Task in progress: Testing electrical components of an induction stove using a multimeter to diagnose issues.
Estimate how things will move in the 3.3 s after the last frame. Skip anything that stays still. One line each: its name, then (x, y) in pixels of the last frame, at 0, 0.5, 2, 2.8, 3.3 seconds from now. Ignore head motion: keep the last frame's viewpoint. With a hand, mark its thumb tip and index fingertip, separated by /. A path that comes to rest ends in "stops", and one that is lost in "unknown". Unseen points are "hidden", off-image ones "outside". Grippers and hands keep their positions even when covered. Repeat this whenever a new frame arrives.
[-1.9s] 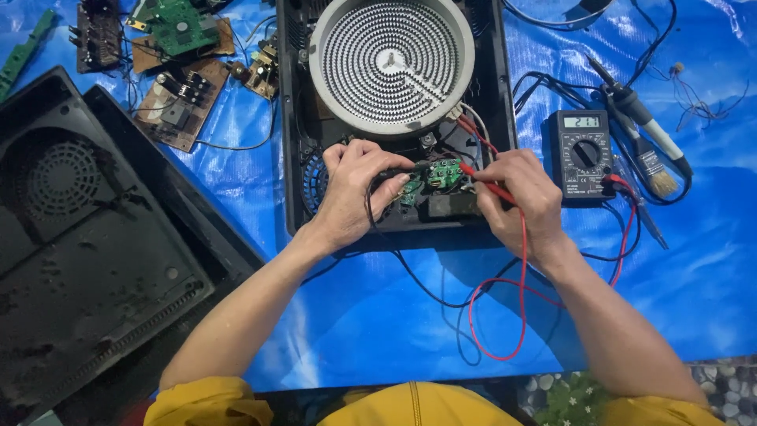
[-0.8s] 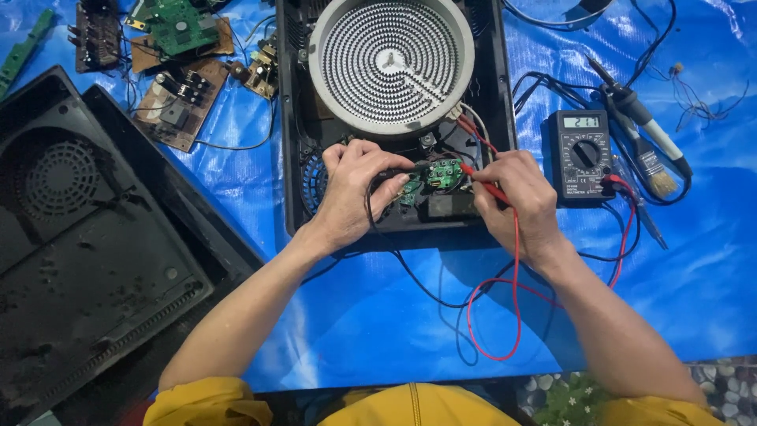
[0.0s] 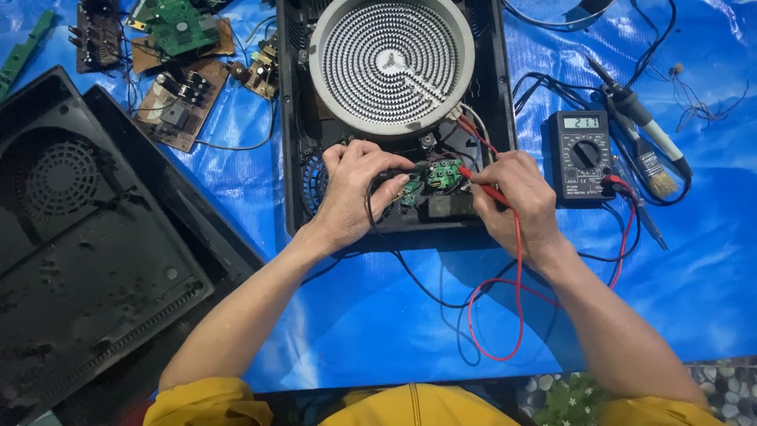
red multimeter probe: (485, 186) (482, 183) (479, 185) (562, 149) (493, 210)
black multimeter probe: (400, 172) (399, 172) (390, 168) (399, 193) hidden
left hand: (408, 177)/(410, 166) (408, 177)/(409, 167) (404, 173)/(403, 165) (420, 186)/(427, 176) (463, 244)/(469, 231)
right hand: (473, 181)/(473, 183) (472, 180)/(470, 180) (469, 184)/(469, 183) (548, 139)/(549, 139) (485, 210)/(485, 209)

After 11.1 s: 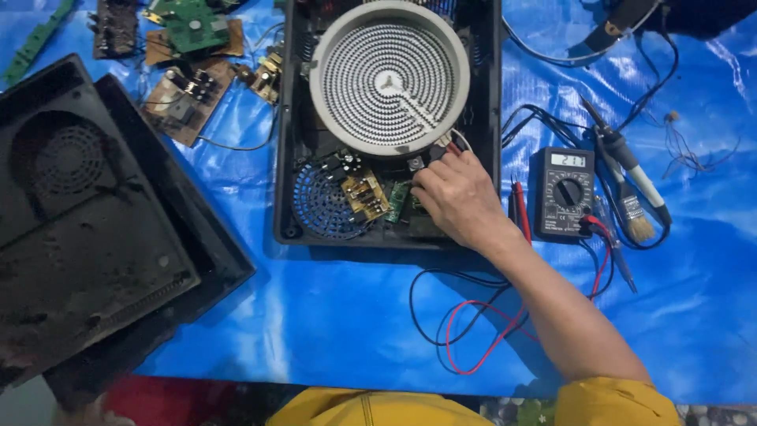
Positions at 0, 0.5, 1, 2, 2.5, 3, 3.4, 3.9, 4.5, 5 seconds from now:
right hand: (411, 188)/(421, 185) (413, 187)/(419, 183) (424, 179)/(417, 177) (422, 188)/(417, 181) (418, 192)/(417, 185) (415, 194)/(417, 189) (411, 201)/(412, 195) (411, 199)/(411, 194) (433, 171)/(431, 172) (420, 186)/(419, 183)

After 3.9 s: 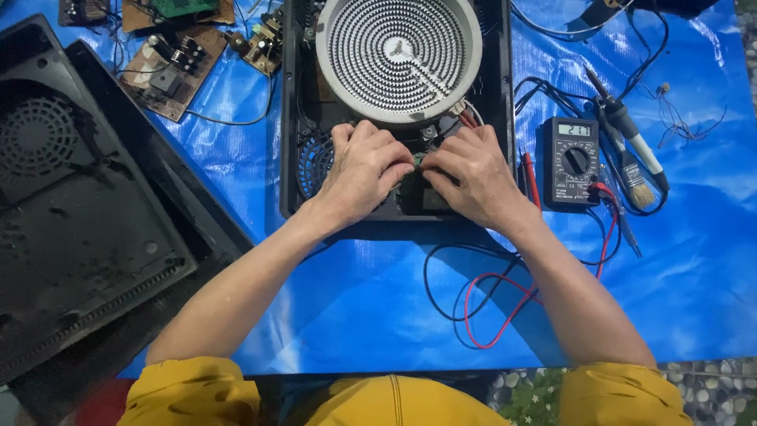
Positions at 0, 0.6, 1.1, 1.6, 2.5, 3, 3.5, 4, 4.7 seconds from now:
small green circuit board: (418, 163) (427, 170) (419, 167) (420, 168) (437, 168) stops
black internal stove wire: hidden hidden hidden hidden (458, 145) (454, 144) (475, 142) stops
left hand: (413, 169)/(408, 165) (414, 164)/(409, 158) (405, 153)/(402, 148) (405, 155)/(403, 150) (404, 155)/(404, 151) (396, 142)/(393, 138) (393, 139)/(389, 134) (390, 140)/(383, 110) (392, 140)/(385, 110)
right hand: (424, 173)/(425, 168) (448, 143)/(446, 143) (433, 159)/(432, 156) (433, 157)/(432, 153) (467, 130)/(468, 132) (456, 149)/(465, 149) (486, 117)/(486, 107) (478, 118)/(482, 120) (473, 119)/(473, 114)

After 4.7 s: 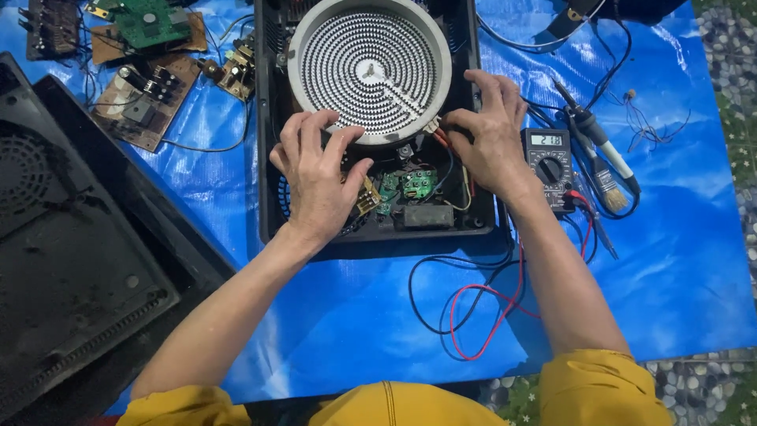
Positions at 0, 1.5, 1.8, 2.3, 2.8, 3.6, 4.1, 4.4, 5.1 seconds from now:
right hand: (447, 134)/(447, 130) (465, 178)/(473, 173) (457, 183)/(465, 178) (455, 174)/(464, 167) (450, 187)/(464, 163) (467, 183)/(465, 173) (461, 183)/(462, 170) (457, 179)/(463, 172) (452, 183)/(456, 176)

